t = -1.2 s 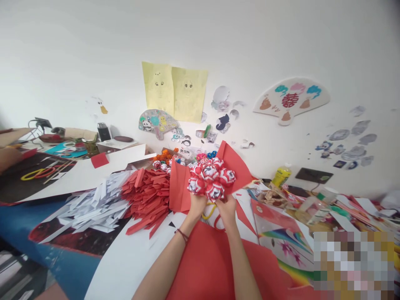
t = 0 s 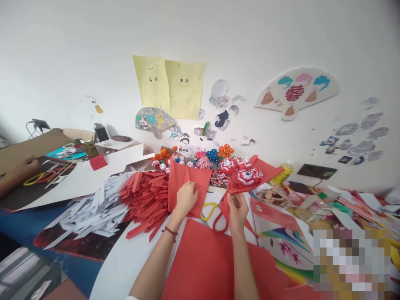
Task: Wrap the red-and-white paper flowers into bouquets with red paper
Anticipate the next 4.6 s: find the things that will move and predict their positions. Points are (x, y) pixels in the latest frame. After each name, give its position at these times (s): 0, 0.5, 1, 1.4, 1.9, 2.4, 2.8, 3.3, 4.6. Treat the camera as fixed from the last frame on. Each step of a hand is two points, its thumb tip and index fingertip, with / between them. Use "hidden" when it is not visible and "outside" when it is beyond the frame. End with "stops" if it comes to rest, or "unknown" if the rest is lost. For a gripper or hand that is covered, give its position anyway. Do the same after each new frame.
red-and-white paper flower bouquet: (244, 177) (237, 183) (229, 190) (228, 187) (226, 183) (225, 183) (226, 185) (228, 188) (230, 184)
folded red paper sheet: (198, 187) (198, 181) (212, 158) (216, 156) stops
left hand: (198, 190)/(198, 186) (191, 186)/(188, 185) (198, 180)/(198, 176) (206, 185)/(208, 184) (208, 189)/(211, 188) (207, 191)/(210, 191) (208, 192)/(211, 192) (208, 190)/(211, 187) (214, 196)/(209, 181)
right hand: (230, 194)/(231, 191) (223, 197)/(223, 196) (219, 204)/(219, 199) (218, 200)/(217, 197) (220, 199)/(217, 200) (220, 199)/(219, 197) (220, 200)/(219, 198) (221, 201)/(222, 194) (224, 199)/(222, 202)

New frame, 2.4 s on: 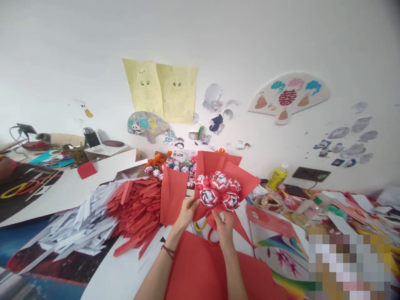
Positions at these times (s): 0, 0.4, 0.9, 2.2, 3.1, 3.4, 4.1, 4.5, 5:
red-and-white paper flower bouquet: (219, 192) (220, 195) (222, 197) (224, 193) (225, 198) (230, 193) (231, 191) (226, 190) (227, 192)
folded red paper sheet: (208, 167) (208, 167) (207, 169) (208, 169) (213, 167) stops
left hand: (201, 201)/(204, 200) (202, 202)/(205, 201) (201, 201)/(205, 197) (207, 207)/(202, 190) (208, 207)/(209, 197) (210, 206)/(211, 196) (214, 210)/(214, 196) (214, 209)/(216, 203) (213, 211)/(216, 202)

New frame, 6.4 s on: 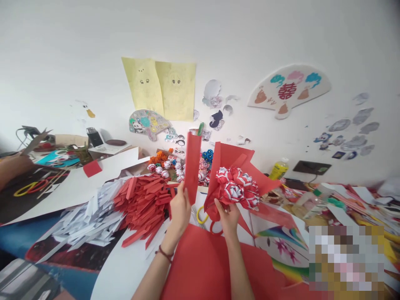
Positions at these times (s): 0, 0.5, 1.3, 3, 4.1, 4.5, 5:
red-and-white paper flower bouquet: (238, 187) (231, 190) (223, 179) (225, 187) (224, 183) (220, 178) (221, 176)
folded red paper sheet: (222, 161) (226, 159) (217, 158) (214, 178) (210, 168) (207, 165) (211, 161)
folded red paper sheet: (192, 167) (207, 171) (205, 179) hidden (184, 198) stops
left hand: (185, 192)/(184, 184) (204, 200)/(203, 191) (209, 200)/(213, 194) unknown

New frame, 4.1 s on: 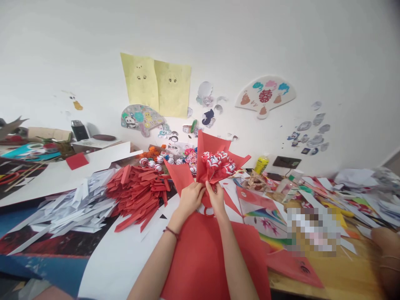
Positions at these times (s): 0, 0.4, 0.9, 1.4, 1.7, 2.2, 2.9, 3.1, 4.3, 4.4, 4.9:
folded red paper sheet: (206, 152) (203, 149) (206, 145) (207, 150) (205, 149) (205, 148) (202, 148) (199, 148) (208, 149) (208, 148) (203, 150)
left hand: (205, 189)/(205, 190) (202, 186)/(205, 187) (201, 186)/(203, 184) (204, 189)/(203, 191) (205, 190)/(203, 194) (199, 181)/(199, 179) (203, 184)/(201, 180) (200, 182)/(197, 184) (201, 186)/(202, 187) (202, 187)/(202, 189) (206, 192)/(205, 188)

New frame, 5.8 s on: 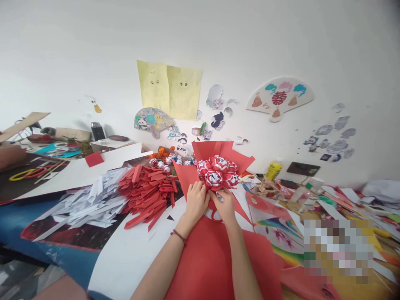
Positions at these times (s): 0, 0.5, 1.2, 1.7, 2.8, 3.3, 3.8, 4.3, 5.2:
red-and-white paper flower bouquet: (217, 172) (219, 173) (214, 169) (211, 169) (204, 167) (192, 165) (192, 162) (189, 162) (210, 166)
folded red paper sheet: (205, 152) (209, 151) (202, 150) (199, 149) (193, 149) (183, 150) hidden hidden (197, 150)
folded red paper sheet: (186, 177) (187, 175) (186, 173) (185, 174) (182, 173) (180, 172) (183, 177) (162, 164) (186, 174)
left hand: (209, 191)/(209, 192) (207, 190)/(209, 192) (206, 188)/(208, 188) (206, 187)/(207, 185) (206, 186)/(207, 186) (206, 182)/(203, 184) (204, 180)/(205, 177) (202, 185)/(202, 174) (208, 187)/(206, 187)
right hand: (211, 191)/(210, 189) (210, 192)/(209, 190) (211, 192)/(207, 189) (212, 192)/(207, 184) (209, 192)/(206, 183) (205, 195)/(203, 182) (219, 187)/(215, 181) (215, 190)/(210, 183) (209, 189)/(211, 180)

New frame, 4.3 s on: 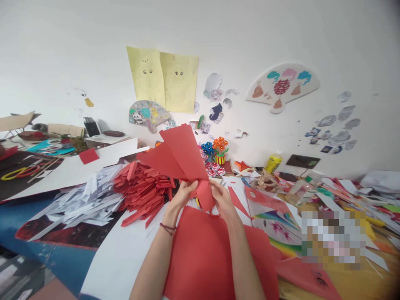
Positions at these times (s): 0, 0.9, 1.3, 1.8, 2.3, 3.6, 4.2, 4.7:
red-and-white paper flower bouquet: (184, 158) (207, 161) (211, 162) (209, 163) (214, 165) (225, 167) (221, 161) (227, 166)
folded red paper sheet: hidden (193, 145) (198, 144) (194, 145) (197, 146) (201, 151) (196, 151) (197, 155)
folded red paper sheet: (156, 161) (182, 170) (182, 170) (182, 171) (183, 172) (183, 171) (180, 169) (179, 167)
left hand: (198, 181)/(199, 170) (205, 183)/(203, 183) (205, 185)/(205, 180) (205, 186)/(204, 181) (207, 186)/(206, 178) (204, 177)/(204, 182) (212, 184)/(208, 175) (207, 178)/(205, 175)
right hand: (212, 186)/(207, 179) (206, 185)/(208, 176) (207, 185)/(210, 176) (207, 185)/(208, 178) (211, 183)/(217, 177) (214, 182)/(215, 181) (213, 177)/(213, 176) (208, 179)/(209, 173)

